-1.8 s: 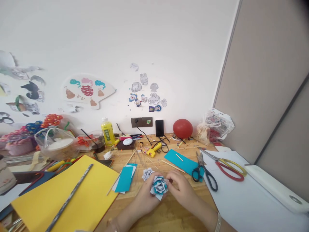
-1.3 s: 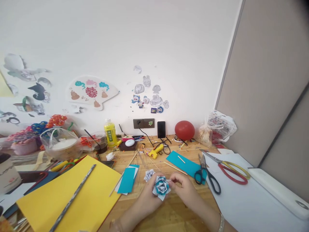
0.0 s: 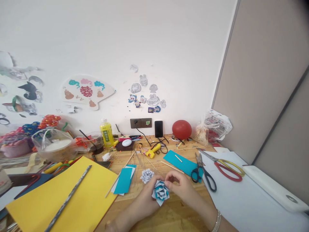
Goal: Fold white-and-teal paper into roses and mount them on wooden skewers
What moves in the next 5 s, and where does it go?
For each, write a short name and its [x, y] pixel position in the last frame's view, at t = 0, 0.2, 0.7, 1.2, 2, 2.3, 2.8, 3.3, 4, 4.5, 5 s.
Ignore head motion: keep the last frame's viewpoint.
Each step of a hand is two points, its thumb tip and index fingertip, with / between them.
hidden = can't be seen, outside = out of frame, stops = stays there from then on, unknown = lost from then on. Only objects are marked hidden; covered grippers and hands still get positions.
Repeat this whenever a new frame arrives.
teal-and-white paper rose: [161, 191] [161, 190] [163, 192] [162, 190] [161, 191] [161, 190] [158, 186] [158, 185] [159, 186] [160, 191] [161, 192]
left hand: [163, 197]/[165, 184] [164, 196]/[166, 182] [163, 198]/[165, 187] [163, 196]/[165, 183] [162, 196]/[167, 184] [162, 196]/[166, 184] [158, 190]/[160, 178] [154, 192]/[160, 177] [157, 192]/[161, 179] [159, 194]/[164, 185] [156, 196]/[165, 184]

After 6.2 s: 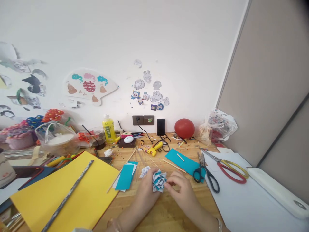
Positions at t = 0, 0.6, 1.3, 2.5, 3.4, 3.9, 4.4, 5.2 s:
left hand: [160, 184]/[158, 172] [152, 179]/[159, 173] [152, 178]/[158, 172] [152, 180]/[155, 171] [158, 185]/[163, 174] [158, 186]/[163, 174] [161, 185]/[159, 173] [162, 189]/[162, 179]
right hand: [166, 183]/[167, 189] [167, 180]/[165, 184] [165, 179]/[163, 181] [162, 179]/[161, 182] [168, 181]/[162, 180] [167, 182]/[164, 185] [173, 177]/[169, 176] [167, 180]/[163, 183]

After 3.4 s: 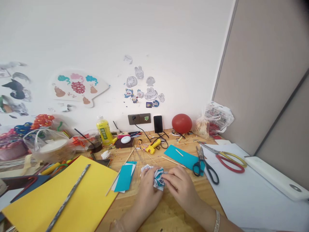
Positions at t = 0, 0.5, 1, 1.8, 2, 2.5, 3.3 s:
teal-and-white paper rose: [159, 179] [159, 179] [159, 179] [158, 183] [162, 184] [152, 173] [162, 201]
left hand: [158, 183]/[162, 172] [157, 184]/[162, 172] [160, 182]/[158, 171] [162, 187]/[161, 177] [164, 192]/[164, 172] [158, 178]/[155, 165] [162, 186]/[153, 164]
right hand: [166, 179]/[161, 178] [166, 180]/[163, 183] [172, 174]/[167, 173] [166, 178]/[162, 181] [167, 173]/[164, 178] [180, 167]/[176, 168] [176, 174]/[173, 174]

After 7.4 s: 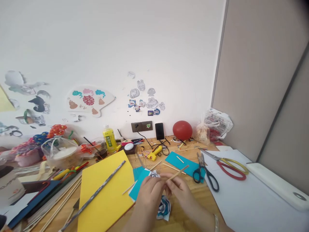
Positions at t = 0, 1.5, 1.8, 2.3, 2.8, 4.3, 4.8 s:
teal-and-white paper rose: [164, 208] [147, 176] [146, 176] [145, 176] [138, 171] [154, 193] [153, 191]
white paper rose: [154, 175] [154, 175] [154, 175] [154, 175] [154, 175] [165, 187] [165, 188]
long wooden skewer: [172, 177] [179, 183] [181, 183] [182, 185] [184, 186] hidden hidden
left hand: [163, 185]/[167, 186] [142, 174]/[148, 172] [142, 175]/[144, 169] [148, 178]/[143, 168] [143, 173]/[139, 165] [154, 207]/[155, 181] [153, 206]/[155, 182]
right hand: [167, 179]/[161, 180] [170, 183]/[166, 182] [170, 180]/[169, 184] [169, 180]/[169, 187] [168, 180]/[168, 185] [170, 196]/[166, 177] [170, 199]/[166, 178]

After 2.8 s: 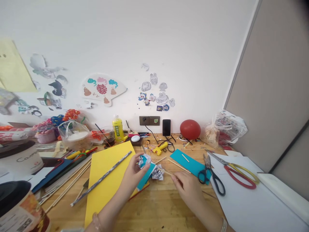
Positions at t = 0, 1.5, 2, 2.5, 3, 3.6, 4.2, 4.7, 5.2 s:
teal-and-white paper rose: [144, 162] [157, 185] [157, 183] [159, 183] [159, 184] [159, 183] [158, 173] [157, 174] [154, 170]
white paper rose: [158, 172] [170, 181] [170, 182] [171, 179] [172, 181] [172, 182] [173, 172] stops
long wooden skewer: [188, 184] hidden hidden hidden hidden hidden [186, 174] [186, 175] [185, 172]
left hand: [150, 165]/[146, 156] [157, 198]/[159, 174] [156, 197]/[159, 175] [158, 195]/[159, 178] [159, 196]/[159, 180] [157, 195]/[160, 178] [161, 182]/[159, 170] [162, 183]/[154, 167] [156, 177]/[152, 165]
right hand: [174, 175]/[172, 180] [174, 190]/[170, 171] [173, 193]/[171, 173] [172, 187]/[173, 176] [170, 190]/[175, 179] [174, 178]/[173, 179] [177, 169]/[175, 169] [176, 169]/[173, 170] [177, 170]/[176, 171]

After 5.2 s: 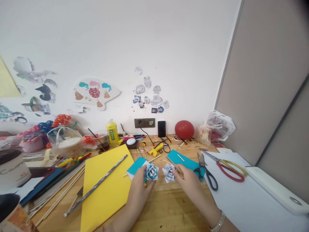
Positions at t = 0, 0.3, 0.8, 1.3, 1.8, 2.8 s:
teal-and-white paper rose: [151, 171] [154, 180] [153, 181] stops
white paper rose: [169, 172] [166, 179] [163, 179] [149, 168] [149, 168] [137, 164]
long wooden skewer: [181, 171] [178, 177] [180, 176] [182, 174] [182, 177] [177, 184]
left hand: [152, 179]/[149, 167] [154, 187]/[152, 170] [162, 186]/[163, 174] [148, 173]/[148, 160] [149, 174]/[148, 163] [140, 161]/[133, 160]
right hand: [173, 170]/[172, 172] [170, 175]/[171, 177] [169, 174]/[170, 181] [174, 174]/[169, 173] [172, 177]/[167, 171] [173, 179]/[169, 183]

